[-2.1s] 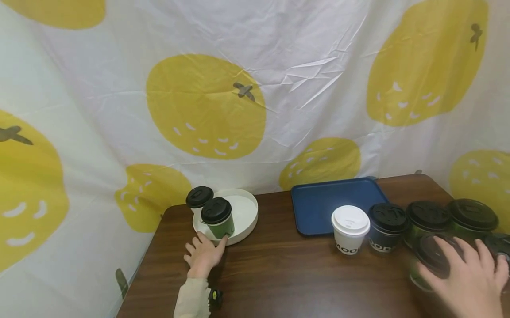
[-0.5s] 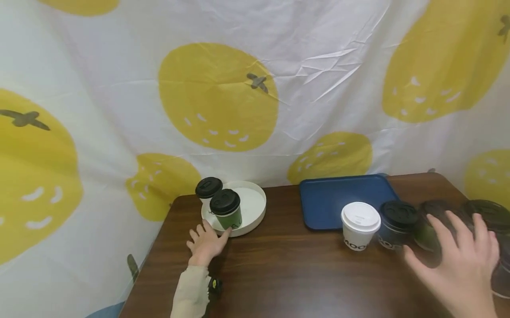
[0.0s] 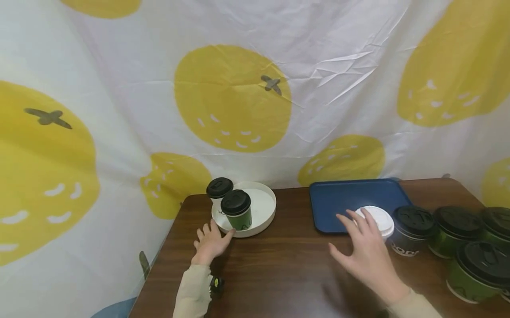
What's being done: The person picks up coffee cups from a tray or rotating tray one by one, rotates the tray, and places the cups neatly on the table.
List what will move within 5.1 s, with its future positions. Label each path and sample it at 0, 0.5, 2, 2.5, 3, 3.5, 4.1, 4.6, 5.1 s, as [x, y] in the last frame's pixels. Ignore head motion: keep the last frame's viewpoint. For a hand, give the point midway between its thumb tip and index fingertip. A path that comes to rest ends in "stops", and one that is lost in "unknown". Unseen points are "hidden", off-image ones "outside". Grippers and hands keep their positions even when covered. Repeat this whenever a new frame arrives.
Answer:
green coffee cup with black lid: [237, 210] [237, 210] [235, 209] [236, 208] [242, 209] [256, 213] [275, 219] [291, 222] [301, 228]
right hand: [324, 224] [267, 216] [227, 203] [226, 201] [232, 201] [245, 205] [262, 210] [278, 212] [287, 218]

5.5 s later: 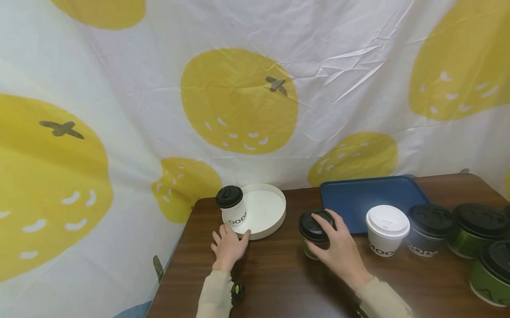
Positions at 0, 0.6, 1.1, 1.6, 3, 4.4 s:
green coffee cup with black lid: [316, 233] [325, 239] [339, 250] [348, 255] [401, 259] [433, 267]
right hand: [302, 223] [310, 228] [323, 238] [333, 242] [384, 247] [414, 248]

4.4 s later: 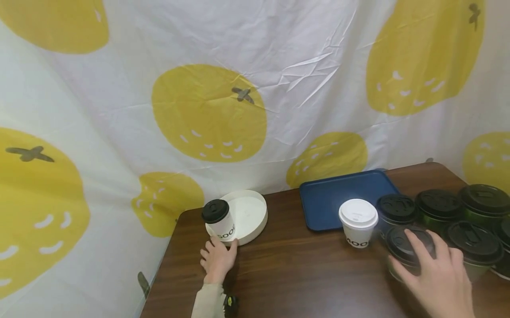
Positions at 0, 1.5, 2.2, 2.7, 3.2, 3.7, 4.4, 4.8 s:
green coffee cup with black lid: [407, 254] [425, 253] stops
white coffee cup with black lid: [219, 221] [219, 221] [219, 221] [219, 221] [217, 220] [216, 221] [227, 218] [230, 218]
right hand: [382, 236] [355, 234] [271, 225] [229, 217] [214, 213] [209, 213] [218, 211] [221, 211]

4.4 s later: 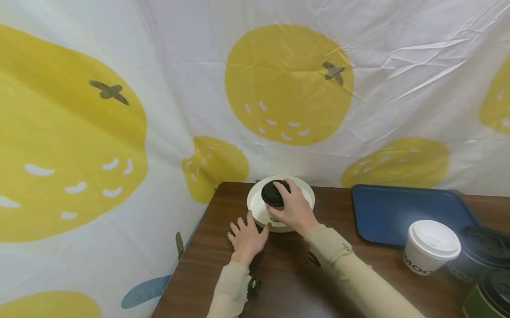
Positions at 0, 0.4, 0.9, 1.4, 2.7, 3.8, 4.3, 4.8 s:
white coffee cup with black lid: [277, 202] [280, 204] [281, 203] [282, 202] [290, 206] [298, 211] [303, 214] [307, 217]
right hand: [266, 192] [269, 193] [270, 193] [272, 192] [279, 196] [286, 200] [291, 203] [295, 206]

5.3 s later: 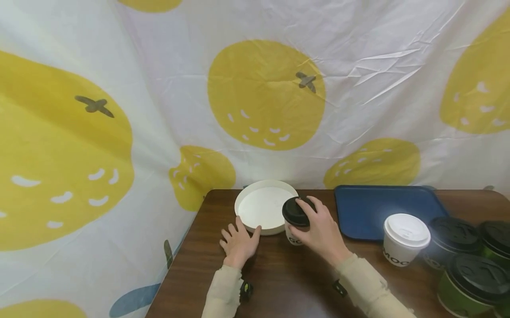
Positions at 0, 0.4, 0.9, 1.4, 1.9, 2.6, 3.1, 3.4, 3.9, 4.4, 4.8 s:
white coffee cup with black lid: [298, 221] [301, 223] [305, 225] [308, 228] [312, 230] [317, 232] [320, 233] [322, 234] [327, 236] [331, 239] [336, 242]
right hand: [286, 209] [290, 211] [292, 213] [295, 215] [300, 215] [304, 217] [308, 218] [310, 219] [314, 221] [319, 224] [323, 227]

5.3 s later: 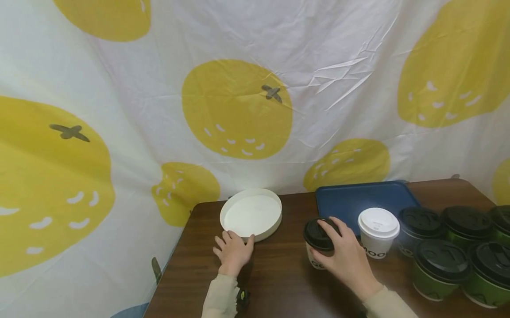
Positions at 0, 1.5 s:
white coffee cup with black lid: [320, 244] [351, 262]
right hand: [307, 230] [333, 245]

